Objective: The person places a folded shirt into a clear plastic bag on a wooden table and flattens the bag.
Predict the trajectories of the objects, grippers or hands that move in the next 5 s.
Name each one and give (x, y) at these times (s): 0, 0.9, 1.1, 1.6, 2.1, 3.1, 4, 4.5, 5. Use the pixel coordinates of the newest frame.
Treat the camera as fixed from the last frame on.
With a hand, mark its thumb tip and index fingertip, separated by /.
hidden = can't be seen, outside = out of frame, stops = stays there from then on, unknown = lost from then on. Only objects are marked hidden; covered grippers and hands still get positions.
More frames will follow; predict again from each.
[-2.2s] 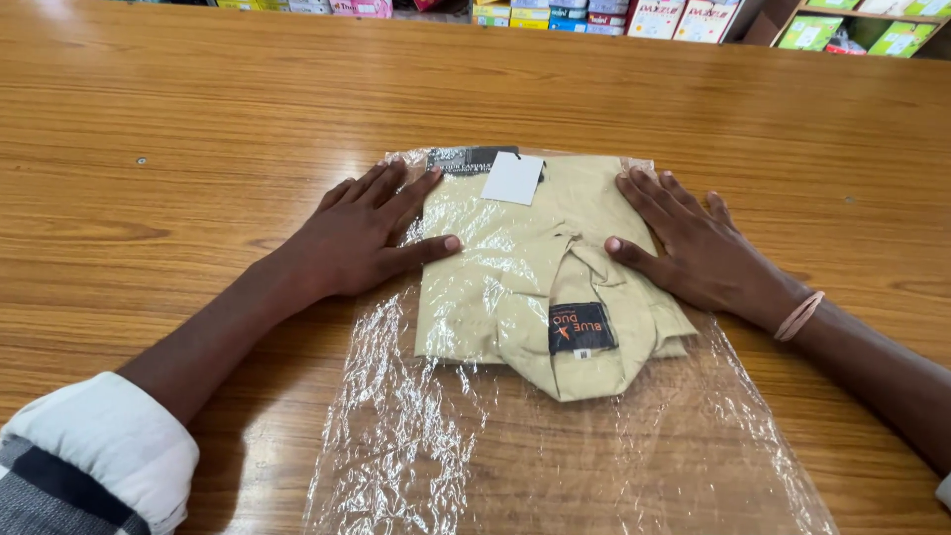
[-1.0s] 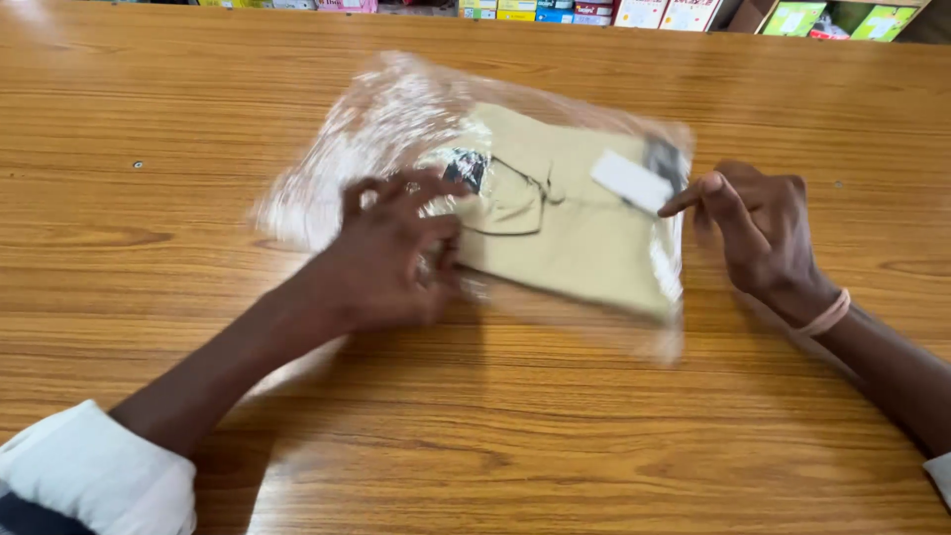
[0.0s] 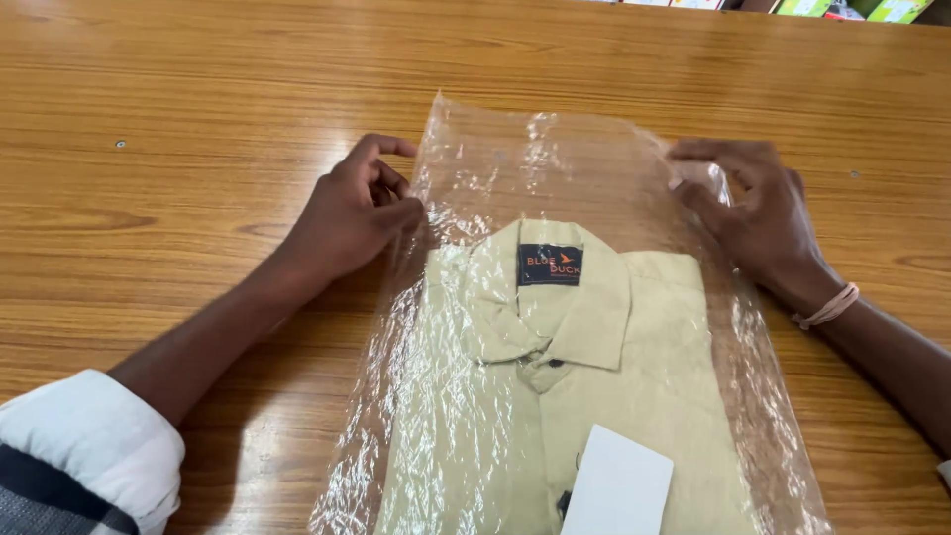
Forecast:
left hand: (425, 206)/(414, 159) (385, 170)/(392, 161) (376, 167)/(388, 167) (375, 140)/(373, 192) (402, 183)/(382, 200) (410, 202)/(382, 192) (442, 244)/(437, 190) (450, 288)/(440, 206) (427, 340)/(432, 239)
right hand: (677, 191)/(675, 170) (709, 178)/(718, 142) (710, 180)/(715, 164) (743, 154)/(735, 163) (701, 184)/(705, 152) (712, 176)/(724, 133) (668, 241)/(660, 200) (657, 249)/(653, 202) (666, 278)/(663, 202)

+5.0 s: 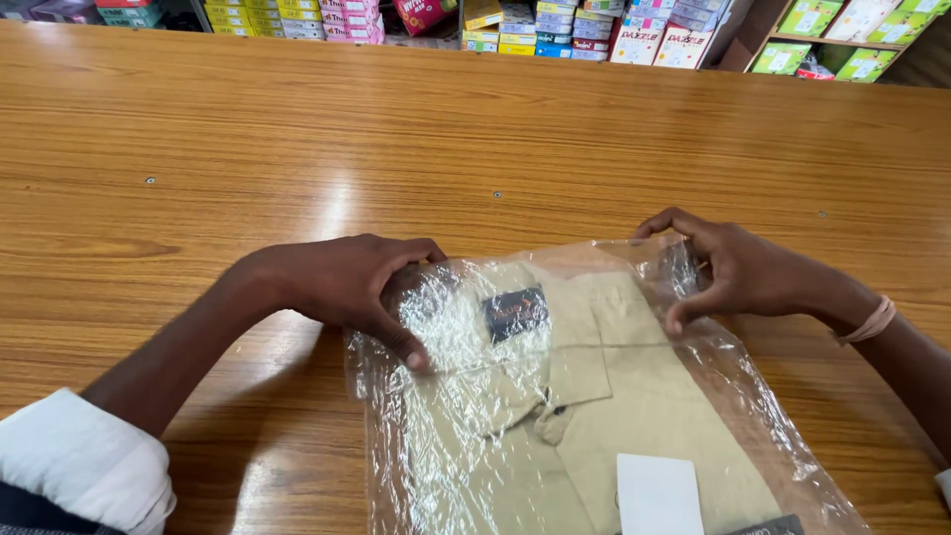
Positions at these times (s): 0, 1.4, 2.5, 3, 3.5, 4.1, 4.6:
folded beige shirt in clear plastic bag: (565, 409) (524, 191) (523, 191) (522, 206) (515, 206) (502, 212) (506, 207)
left hand: (431, 366)/(438, 274) (470, 295)/(497, 259) (457, 294)/(469, 209) (534, 389)/(572, 331) (547, 435)/(587, 366) (556, 405)/(557, 372) (541, 379)/(572, 375)
right hand: (656, 315)/(651, 245) (619, 300)/(624, 279) (595, 320)/(617, 284) (613, 294)/(610, 251) (634, 261)/(634, 203) (649, 245)/(655, 198) (652, 241)/(661, 197)

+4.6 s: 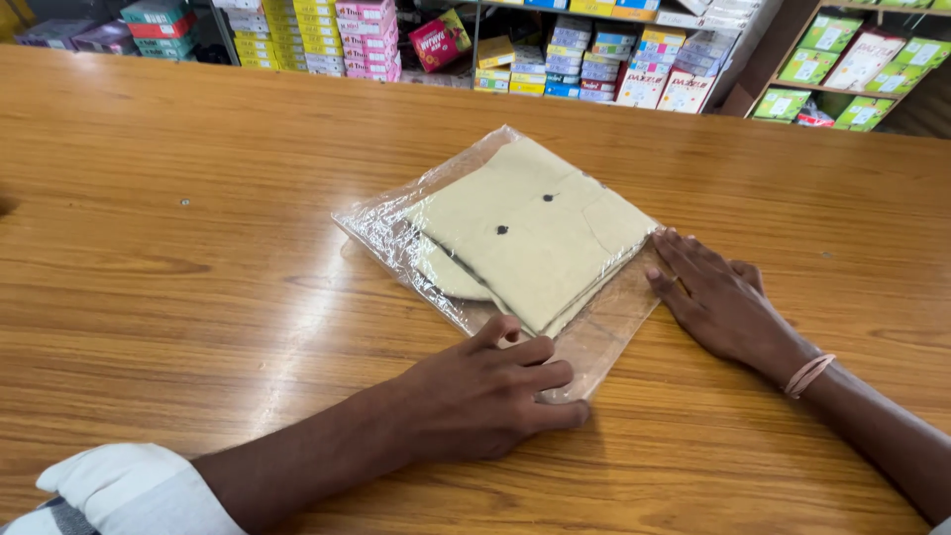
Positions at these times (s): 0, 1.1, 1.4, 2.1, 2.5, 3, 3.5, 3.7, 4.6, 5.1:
folded beige shirt in clear plastic bag: (513, 245) (547, 207) (547, 206) (545, 205) (546, 206) (544, 213) (553, 227) (556, 247) (519, 299) (523, 349)
left hand: (548, 420)/(579, 416) (454, 317)/(455, 295) (452, 313)/(442, 284) (428, 278)/(410, 257) (424, 266)/(406, 248) (394, 246)/(397, 250) (402, 250)/(395, 220) (385, 242)/(390, 217) (347, 219)/(341, 216) (370, 211)/(367, 206)
right hand: (656, 280)/(663, 236) (643, 286)/(667, 267) (642, 289)/(663, 275) (639, 295)/(653, 298) (638, 296)/(655, 299) (637, 292)/(643, 278) (628, 311)/(635, 306) (618, 349)/(614, 338) (656, 282)/(661, 279) (664, 263)/(657, 249)

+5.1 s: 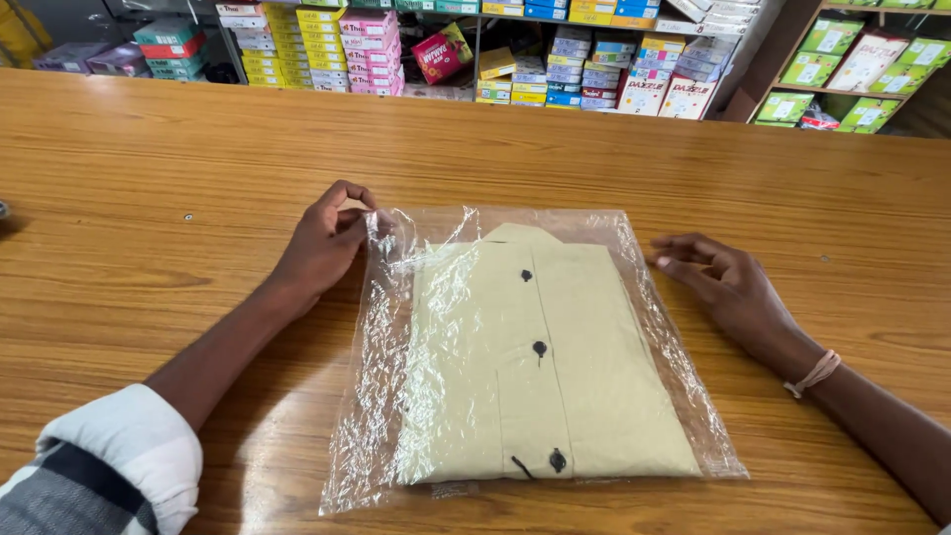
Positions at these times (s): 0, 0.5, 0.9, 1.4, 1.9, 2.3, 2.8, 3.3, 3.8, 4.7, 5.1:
folded beige shirt in clear plastic bag: (528, 349) (582, 392) (595, 398) (580, 402) (574, 411) (574, 407) (577, 405) stops
left hand: (379, 215)/(376, 211) (424, 238)/(438, 247) (431, 251)/(433, 268) (423, 251)/(418, 276) (428, 260)/(419, 277) (421, 251)/(410, 286) (430, 260)/(396, 295) (437, 257)/(416, 287) stops
right hand: (667, 264)/(661, 250) (666, 263)/(669, 231) (674, 257)/(681, 222) (676, 272)/(683, 235) (679, 252)/(668, 252) (678, 261)/(676, 244) (681, 259)/(688, 236) (677, 258)/(688, 239) (675, 261)/(677, 254) (666, 266)/(677, 246) (670, 263)/(677, 246)

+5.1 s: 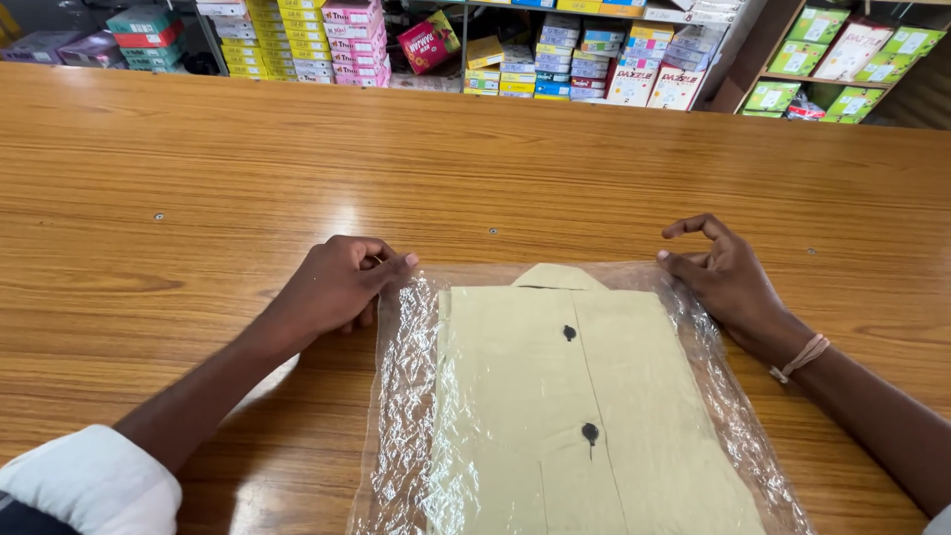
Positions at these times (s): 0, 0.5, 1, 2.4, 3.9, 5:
left hand: (415, 260)/(397, 287) (421, 265)/(395, 294) (409, 260)/(392, 283) (428, 260)/(369, 302) (529, 397)/(535, 295) (528, 395)/(532, 300)
right hand: (658, 259)/(666, 241) (661, 260)/(663, 242) (661, 259)/(665, 241) (662, 258)/(668, 238) (569, 377)/(563, 284) (569, 387)/(557, 283)

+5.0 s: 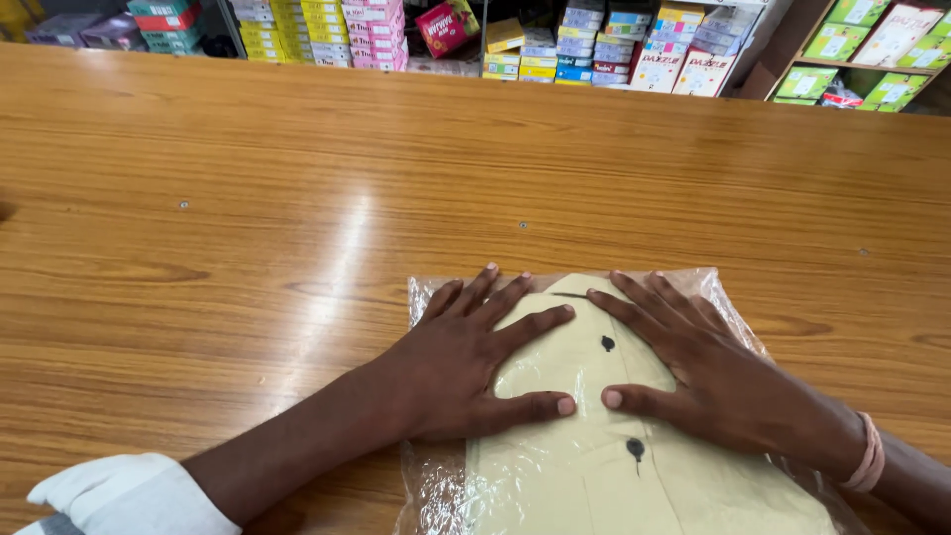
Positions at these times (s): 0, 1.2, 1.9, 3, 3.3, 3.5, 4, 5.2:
folded beige shirt in clear plastic bag: (602, 416) (605, 393) (598, 392) (597, 388) (596, 387) (596, 385) (603, 384) (571, 366)
left hand: (568, 410)/(566, 306) (542, 355)/(552, 279) (536, 349)/(544, 274) (538, 367)/(547, 277) (527, 378)/(548, 275) (543, 462)/(591, 316) (550, 480)/(595, 338) (497, 316)/(503, 243)
right hand: (608, 398)/(591, 288) (613, 346)/(600, 259) (607, 350)/(597, 264) (607, 370)/(593, 263) (620, 357)/(601, 264) (610, 374)/(598, 261) (612, 366)/(600, 260) (644, 294)/(649, 252)

